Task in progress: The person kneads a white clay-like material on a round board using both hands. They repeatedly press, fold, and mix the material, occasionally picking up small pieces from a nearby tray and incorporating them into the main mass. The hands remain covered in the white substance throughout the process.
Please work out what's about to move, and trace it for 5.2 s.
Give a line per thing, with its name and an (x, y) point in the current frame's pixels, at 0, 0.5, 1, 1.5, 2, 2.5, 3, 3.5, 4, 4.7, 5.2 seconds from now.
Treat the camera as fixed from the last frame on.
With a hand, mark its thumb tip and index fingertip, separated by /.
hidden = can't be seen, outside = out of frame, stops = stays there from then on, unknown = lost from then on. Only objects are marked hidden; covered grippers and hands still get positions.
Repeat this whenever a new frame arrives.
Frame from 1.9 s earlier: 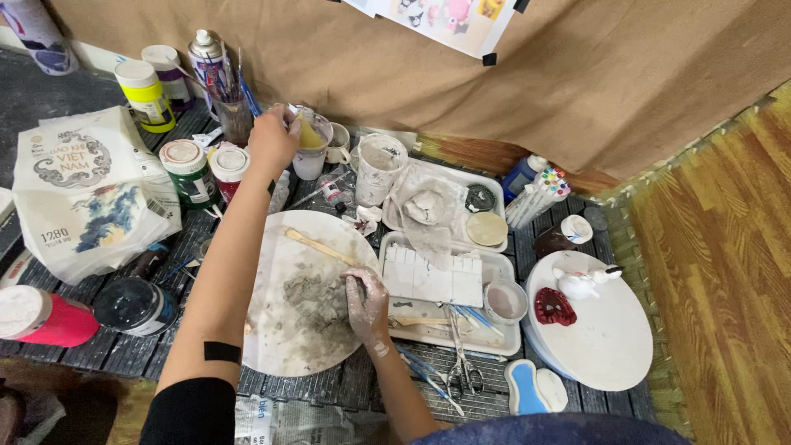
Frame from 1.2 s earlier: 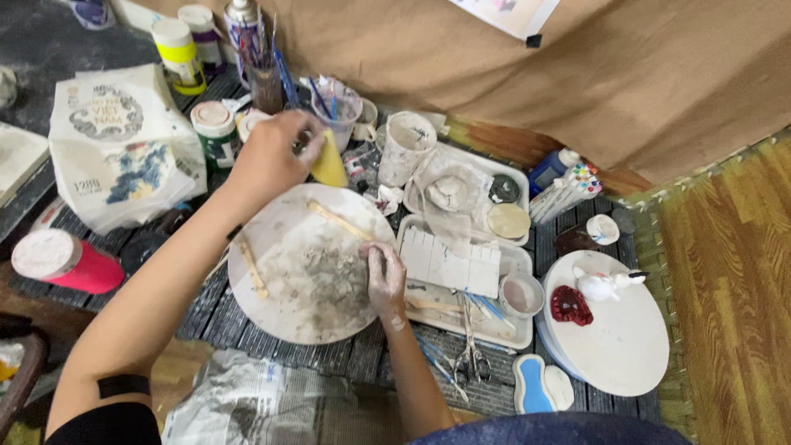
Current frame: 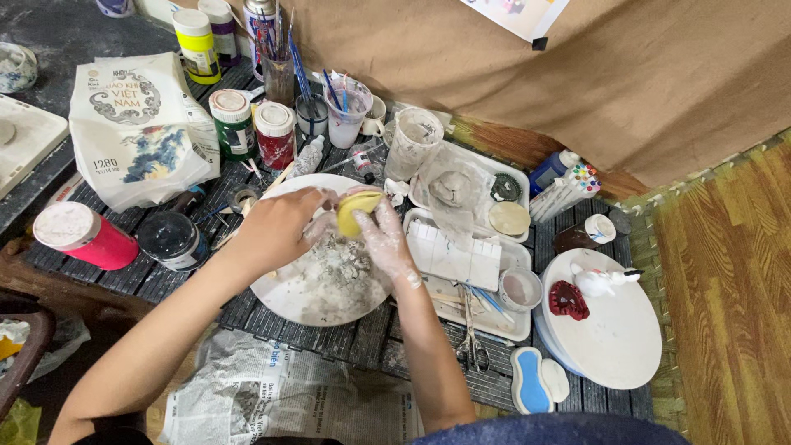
yellow sponge: (356, 213) (373, 185) (378, 73) (358, 62) (351, 74) (345, 86) (358, 71) (464, 185) (444, 203) stops
left hand: (321, 228)/(326, 196) (318, 248)/(318, 219) (320, 270)/(312, 230) (322, 271)/(311, 236) (321, 273)/(311, 237) (320, 276)/(311, 238) (315, 275)/(305, 238) (306, 266)/(296, 236) (302, 260)/(296, 234) (270, 245)/(269, 230) (275, 248)/(262, 230)
right hand: (356, 215)/(351, 196) (382, 184)/(379, 164) (395, 65)/(388, 58) (376, 45)/(364, 71) (369, 49)/(364, 78) (356, 64)/(358, 56) (361, 73)/(371, 63) (471, 193)/(481, 184) (437, 218)/(446, 203) (311, 277)/(307, 259) (308, 267)/(315, 270)

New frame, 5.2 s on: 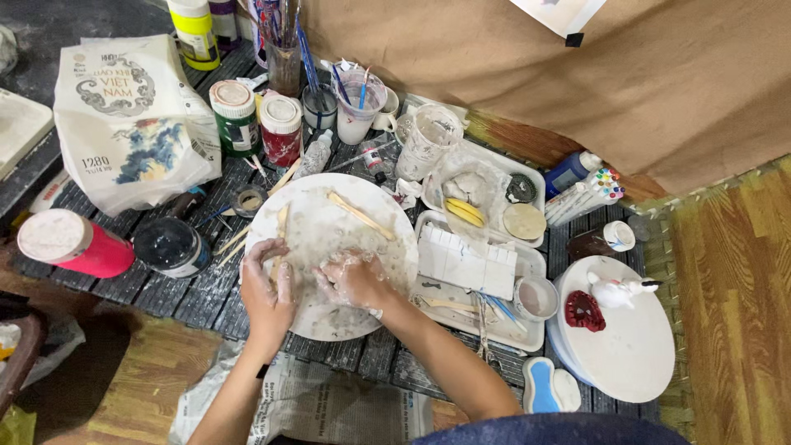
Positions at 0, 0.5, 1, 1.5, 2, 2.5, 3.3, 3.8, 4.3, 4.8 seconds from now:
grey-white clay lump: (342, 272) (344, 268) (346, 277) (342, 281) (361, 271) (381, 264) (350, 261) (350, 259) (403, 261) (392, 268)
left hand: (286, 263)/(272, 242) (285, 264)/(273, 246) (291, 264)/(281, 244) (292, 264)/(283, 244) (301, 267)/(293, 247) (298, 264)/(289, 244) (297, 260)/(289, 240) (301, 261)/(291, 242) (307, 265)/(299, 250) (306, 266)/(300, 253)
right hand: (318, 274)/(325, 276) (335, 275)/(335, 241) (344, 311)/(349, 258) (326, 298)/(328, 271) (345, 270)/(354, 254) (370, 258)/(389, 232) (330, 251)/(335, 249) (332, 265)/(322, 247) (398, 268)/(396, 249) (380, 280)/(380, 250)

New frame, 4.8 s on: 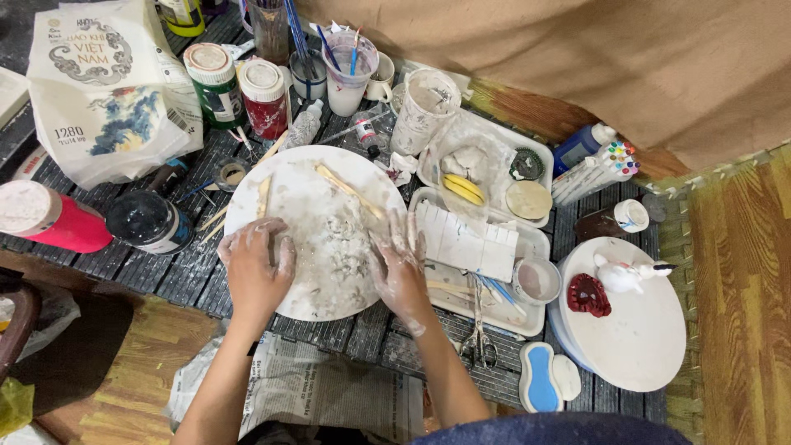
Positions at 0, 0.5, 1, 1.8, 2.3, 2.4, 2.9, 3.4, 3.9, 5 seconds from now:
grey-white clay lump: (384, 245) (387, 244) (379, 246) (323, 244) (322, 245) (328, 245) (336, 235) (344, 235) (322, 243) (349, 208)
right hand: (369, 257)/(368, 226) (355, 335)/(370, 241) (349, 279)/(371, 221) (302, 242)/(309, 231) (309, 247)/(308, 218) (303, 248)/(304, 230) (308, 235)/(315, 235) (343, 240)/(336, 219) (299, 244)/(310, 240) (339, 194)/(333, 181)

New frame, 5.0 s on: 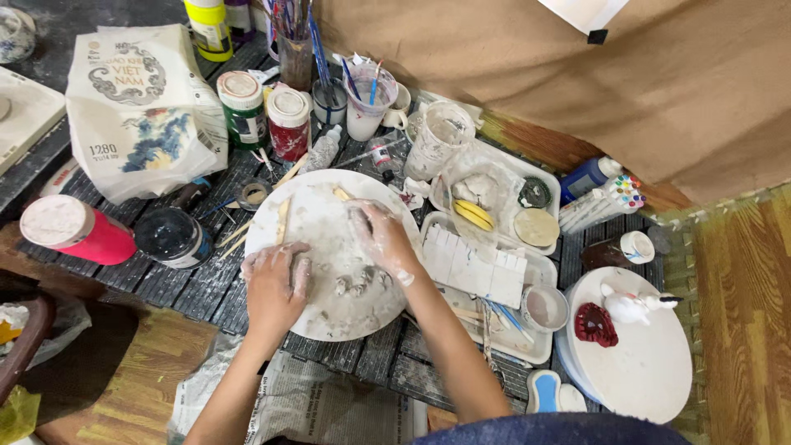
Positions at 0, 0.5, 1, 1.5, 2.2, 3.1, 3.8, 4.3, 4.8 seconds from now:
grey-white clay lump: (367, 231) (337, 258) (331, 278) (328, 282) (337, 272) (394, 279) (373, 276) (370, 252) (372, 265)
right hand: (358, 217)/(352, 204) (322, 269)/(327, 250) (313, 309)/(312, 279) (311, 293)/(316, 280) (316, 293)/(327, 271) (404, 270)/(394, 262) (352, 285)/(368, 261) (350, 241)/(365, 218) (357, 250)/(366, 256)

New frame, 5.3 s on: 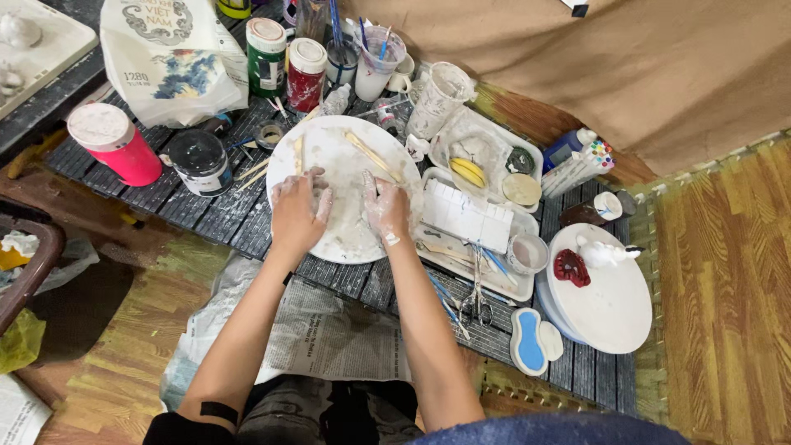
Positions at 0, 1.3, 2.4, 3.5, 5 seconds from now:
grey-white clay lump: (376, 201) (396, 205) (375, 212) (364, 238) (405, 213)
left hand: (332, 193)/(321, 172) (328, 196)/(320, 176) (323, 194)/(321, 179) (327, 195)/(323, 181) (333, 197)/(330, 186)
right hand: (366, 179)/(367, 184) (387, 198)/(389, 195) (362, 223)/(381, 205) (345, 256)/(363, 216) (394, 219)/(401, 209)

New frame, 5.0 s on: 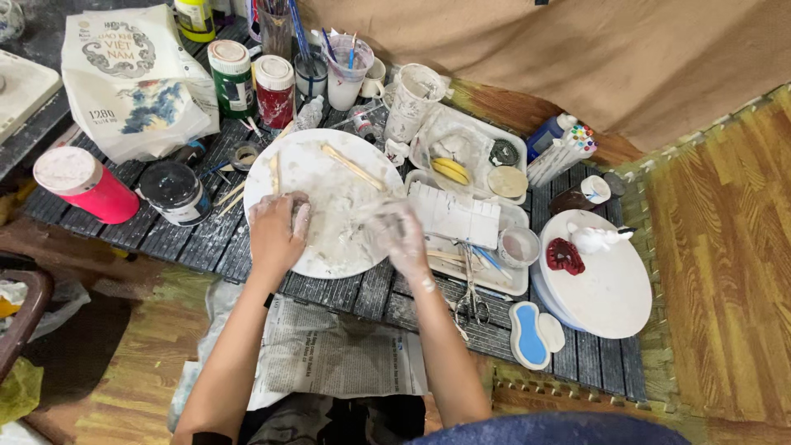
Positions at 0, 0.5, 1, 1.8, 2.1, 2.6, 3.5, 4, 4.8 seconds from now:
grey-white clay lump: (381, 219) (341, 237) (333, 238) (333, 234) (350, 229) (364, 233) (359, 242) (358, 235) (356, 233)
left hand: (307, 211)/(303, 200) (306, 213)/(301, 202) (307, 212)/(301, 201) (306, 212)/(299, 199) (300, 210)/(299, 201) (361, 258)/(352, 225) (348, 245)/(343, 224) (328, 216)/(339, 204) (334, 236)/(330, 196)
right hand: (371, 225)/(376, 215) (320, 249)/(327, 232) (314, 233)/(325, 238) (311, 222)/(325, 233) (338, 234)/(344, 198) (385, 223)/(381, 207) (362, 247)/(366, 225) (389, 222)/(375, 217) (383, 228)/(371, 254)

